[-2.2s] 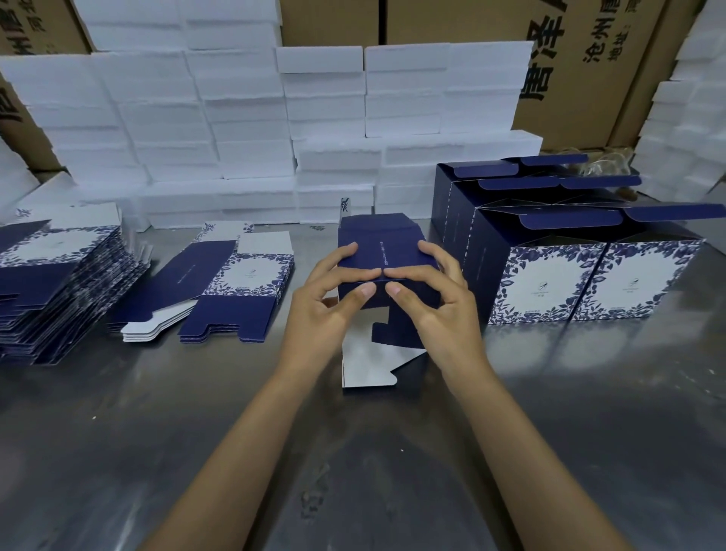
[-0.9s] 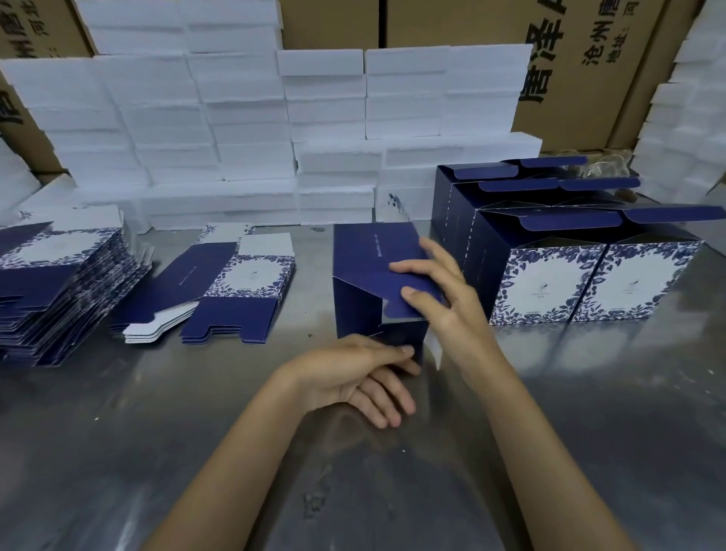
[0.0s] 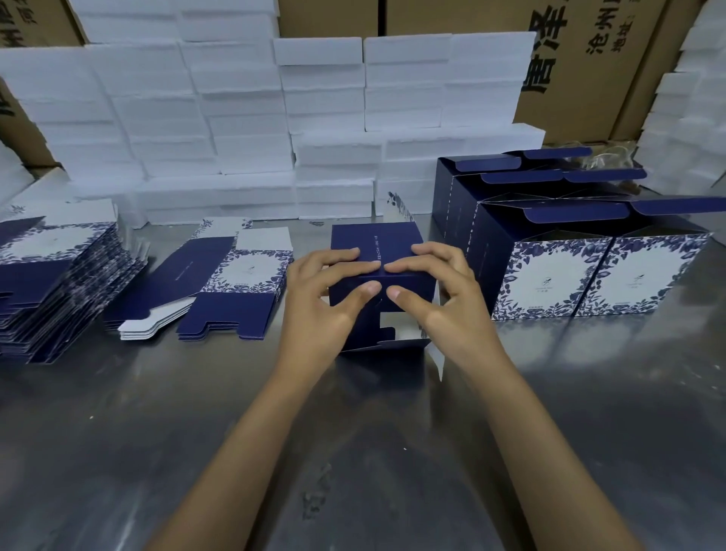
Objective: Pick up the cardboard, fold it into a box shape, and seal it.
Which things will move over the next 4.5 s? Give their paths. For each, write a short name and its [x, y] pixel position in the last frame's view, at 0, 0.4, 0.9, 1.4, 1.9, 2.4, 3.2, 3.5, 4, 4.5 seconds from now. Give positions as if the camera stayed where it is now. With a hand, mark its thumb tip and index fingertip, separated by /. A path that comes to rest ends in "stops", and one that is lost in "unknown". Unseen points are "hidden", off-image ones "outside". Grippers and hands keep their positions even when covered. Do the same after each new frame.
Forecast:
navy floral cardboard box: [379, 284] [382, 285] [384, 285] [384, 285] [384, 275] [381, 277] [394, 274] [397, 275] [393, 274] [388, 276]
left hand: [376, 284]/[378, 262] [382, 279]/[384, 264] [381, 278]/[381, 265] [360, 278]/[368, 264] [387, 308]/[387, 289] [380, 316]/[377, 288] [384, 328]/[352, 246] [384, 323]/[354, 245] [389, 295]/[347, 237] [349, 272]/[362, 272]
right hand: [388, 290]/[387, 268] [389, 282]/[393, 271] [396, 281]/[397, 270] [406, 284]/[400, 263] [419, 283]/[421, 237] [443, 288]/[420, 245] [403, 293]/[416, 279] [409, 290]/[418, 279] [399, 291]/[408, 279] [444, 256]/[426, 273]

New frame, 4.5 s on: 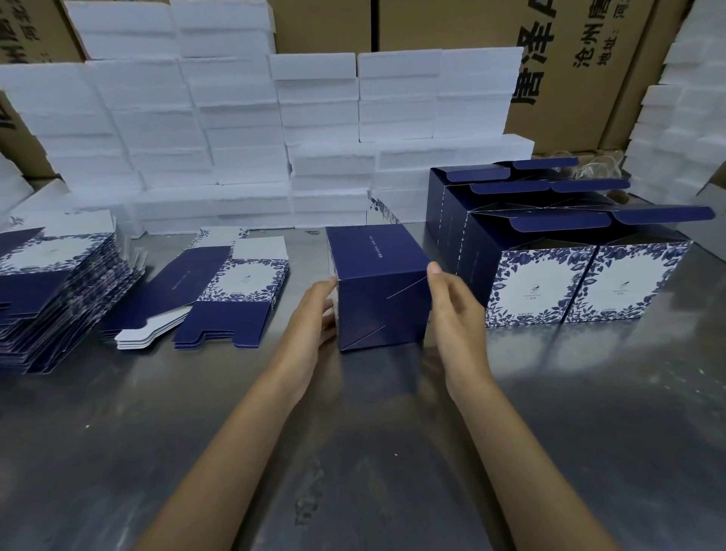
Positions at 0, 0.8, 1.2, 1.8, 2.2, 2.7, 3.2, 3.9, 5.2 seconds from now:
navy floral cardboard box: [380, 285] [389, 302] [391, 300] [393, 298] [393, 298] [388, 297] [388, 302] [385, 308] [393, 323]
left hand: [342, 281]/[355, 281] [332, 263]/[342, 256] [348, 265]/[329, 299] [348, 259]/[334, 291] [349, 251]/[336, 269] [347, 257]/[352, 244] [346, 261]/[349, 244] [344, 265]/[352, 246] [345, 259]/[353, 244]
right hand: [434, 266]/[416, 282] [409, 268]/[446, 230] [401, 284]/[433, 233] [407, 283]/[433, 229] [412, 283]/[430, 230] [410, 260]/[415, 231] [416, 271]/[435, 280] [415, 262]/[452, 277] [399, 250]/[400, 247]

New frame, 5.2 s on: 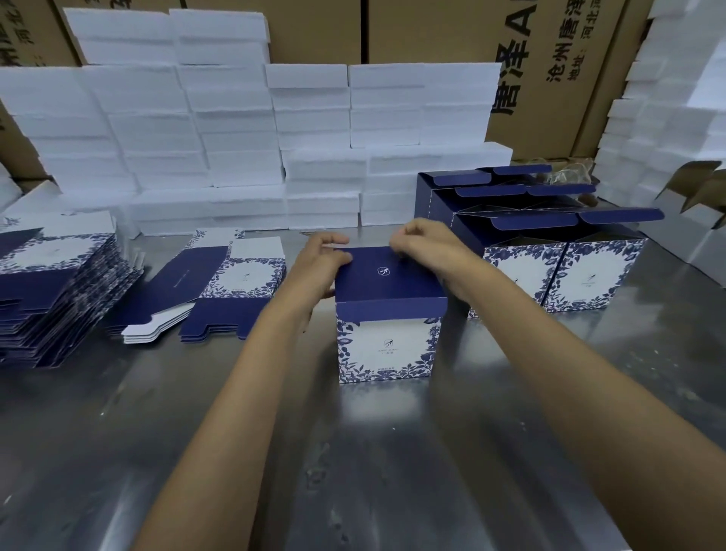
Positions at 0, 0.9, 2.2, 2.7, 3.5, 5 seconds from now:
navy floral cardboard box: [388, 314] [384, 313] [389, 306] [381, 288] [381, 285] [396, 242]
left hand: [344, 256]/[351, 242] [350, 248]/[351, 253] [352, 237]/[349, 258] [369, 256]/[362, 246] [371, 276]/[368, 270] [375, 238]/[380, 223]
right hand: [393, 247]/[394, 244] [382, 245]/[386, 250] [366, 266]/[372, 266] [369, 284]/[369, 256] [375, 279]/[377, 266] [377, 276]/[392, 221]

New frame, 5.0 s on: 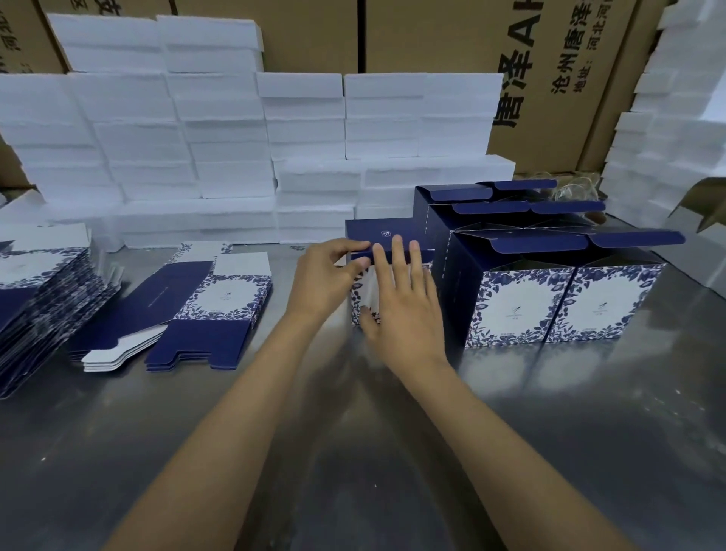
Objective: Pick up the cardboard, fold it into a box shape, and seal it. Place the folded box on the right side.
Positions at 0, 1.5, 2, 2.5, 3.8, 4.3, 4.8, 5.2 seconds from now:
navy floral cardboard box: [383, 267] [395, 227] stops
navy floral cardboard box: [191, 303] [186, 297] [179, 289] [241, 270] [340, 296] [328, 302] [339, 321] [336, 337]
left hand: [364, 259]/[369, 243] [226, 297]/[218, 276] [247, 299]/[213, 269] [327, 307]/[305, 259] [324, 312]/[295, 274] [305, 325]/[225, 268] [281, 301]/[283, 300] [260, 291]/[272, 305]
right hand: [365, 301]/[382, 241] [258, 322]/[261, 325] [258, 314]/[247, 295] [313, 276]/[299, 273] [416, 328]/[405, 325] [392, 316]/[382, 302] [402, 304]/[389, 295] [403, 297]/[384, 302]

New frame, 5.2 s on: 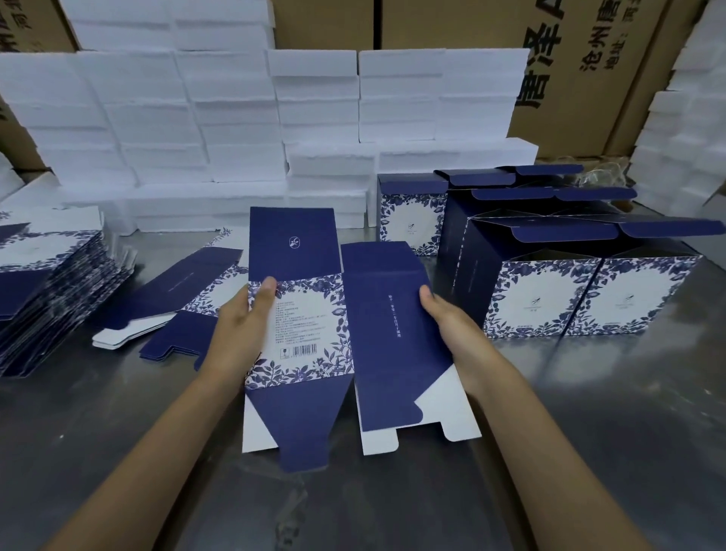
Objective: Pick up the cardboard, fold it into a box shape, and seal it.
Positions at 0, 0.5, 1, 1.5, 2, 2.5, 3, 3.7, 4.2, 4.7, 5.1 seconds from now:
navy floral cardboard box: [347, 324] [348, 305] [354, 297] [345, 298] [341, 298] [345, 296] [353, 295] [364, 296] [383, 297] [384, 297] [373, 276]
left hand: [271, 276]/[282, 290] [279, 282]/[273, 288] [348, 327]/[339, 260] [327, 314]/[324, 274] [319, 307]/[320, 269] [321, 312]/[325, 271] [345, 316]/[337, 267] [358, 356]/[343, 263] [380, 290]/[381, 272] [371, 289]/[380, 267] [314, 284]/[324, 257]
right hand: [417, 285]/[396, 290] [418, 282]/[399, 292] [402, 318]/[381, 272] [366, 341]/[394, 332] [368, 347]/[405, 361] [376, 323]/[415, 341] [397, 302]/[426, 328] [377, 300]/[375, 272] [388, 289]/[386, 273] [395, 288]/[387, 274] [393, 286]/[434, 253]

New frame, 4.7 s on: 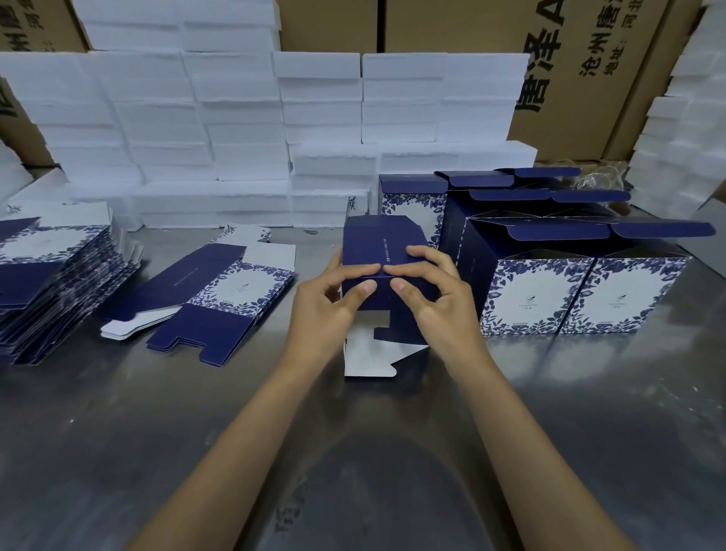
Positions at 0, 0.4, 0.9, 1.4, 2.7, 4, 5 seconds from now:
navy floral cardboard box: [383, 292] [374, 272] [357, 273] [352, 282] [369, 292] [370, 286] [366, 280]
left hand: [372, 284]/[380, 263] [317, 279]/[326, 253] [370, 328]/[372, 341] [295, 306]/[282, 330] [366, 291]/[369, 277] [346, 286]/[362, 270] [365, 315]/[330, 243]
right hand: [395, 284]/[387, 271] [392, 282]/[433, 251] [398, 280]/[373, 246] [369, 304]/[359, 270] [373, 292]/[374, 274] [397, 282]/[388, 265] [372, 328]/[390, 277]

